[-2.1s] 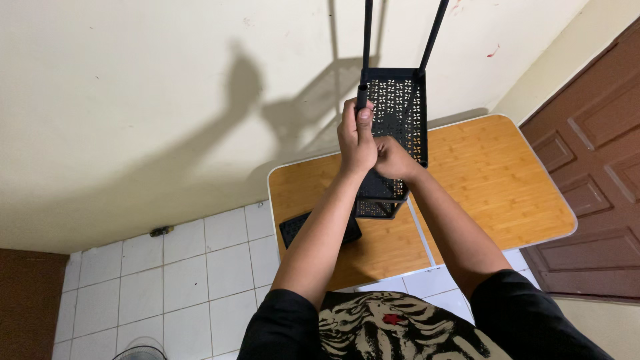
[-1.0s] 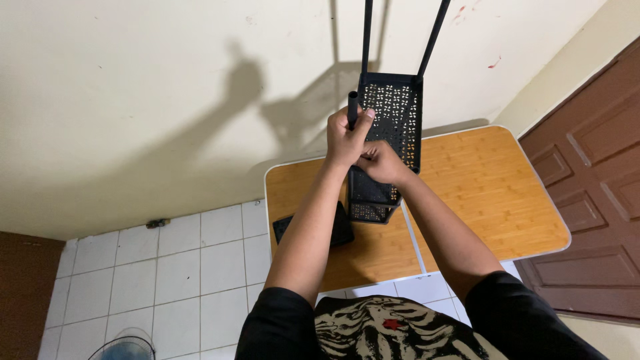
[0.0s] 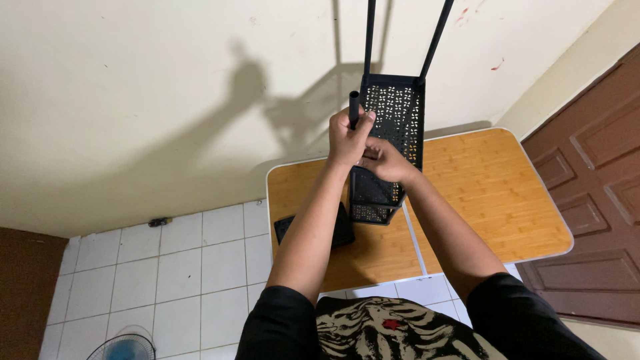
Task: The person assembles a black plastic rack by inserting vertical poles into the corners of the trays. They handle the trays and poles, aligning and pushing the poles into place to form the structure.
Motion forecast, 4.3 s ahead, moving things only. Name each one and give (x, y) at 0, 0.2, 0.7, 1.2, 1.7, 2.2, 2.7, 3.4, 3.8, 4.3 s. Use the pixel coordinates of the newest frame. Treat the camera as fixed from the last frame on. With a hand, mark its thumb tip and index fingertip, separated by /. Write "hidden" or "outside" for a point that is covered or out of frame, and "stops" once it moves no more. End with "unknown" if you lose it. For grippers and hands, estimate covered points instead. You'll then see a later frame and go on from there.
left hand: (373, 113)/(363, 128) (373, 114)/(362, 130) (374, 122)/(357, 132) (379, 125)/(363, 133) (366, 113)/(371, 111) (365, 113)/(370, 118) (377, 108)/(364, 135) (374, 111)/(370, 125) (366, 115)/(371, 115) (360, 113)/(369, 118)
right hand: (356, 162)/(349, 149) (357, 162)/(351, 146) (357, 158)/(355, 158) (360, 160)/(357, 158) (367, 164)/(359, 157) (366, 164)/(355, 158) (364, 165)/(359, 165) (361, 163)/(357, 164) (365, 166)/(354, 155) (362, 163)/(356, 163)

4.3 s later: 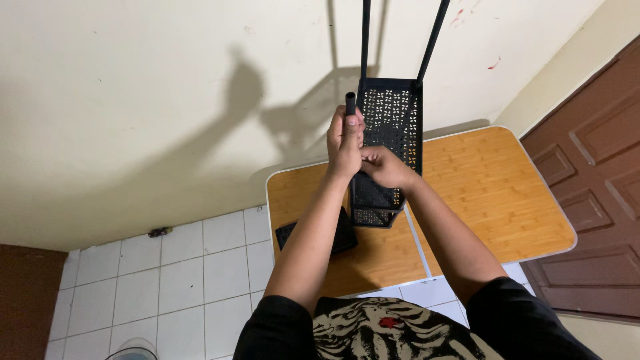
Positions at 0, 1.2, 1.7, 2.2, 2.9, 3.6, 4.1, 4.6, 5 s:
left hand: (351, 118)/(361, 122) (355, 120)/(363, 126) (347, 117)/(356, 120) (368, 114)/(357, 136) (358, 123)/(352, 114) (365, 119)/(356, 133) (369, 120)/(357, 140) (354, 120)/(364, 117) (350, 113)/(363, 118)

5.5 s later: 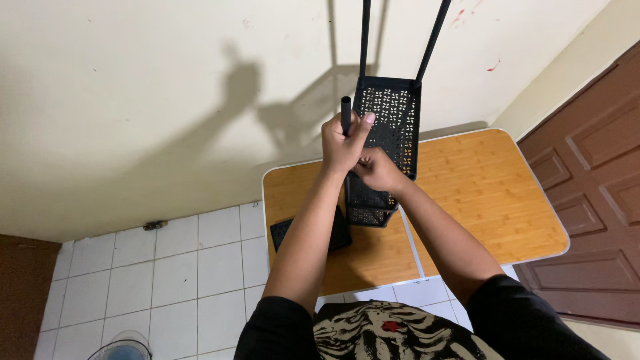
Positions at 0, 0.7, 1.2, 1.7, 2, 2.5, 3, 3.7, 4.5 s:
left hand: (370, 115)/(349, 138) (370, 123)/(350, 137) (352, 114)/(356, 114) (358, 118)/(358, 129) (365, 114)/(350, 138) (370, 127)/(354, 142) (351, 119)/(360, 115) (368, 116)/(358, 129) (366, 117)/(359, 133)
right hand: (353, 167)/(353, 167) (351, 168)/(346, 163) (357, 160)/(347, 156) (360, 165)/(349, 163) (353, 163)/(352, 167) (351, 167)/(346, 164) (358, 164)/(348, 155) (358, 167)/(353, 166) (355, 168)/(348, 165)

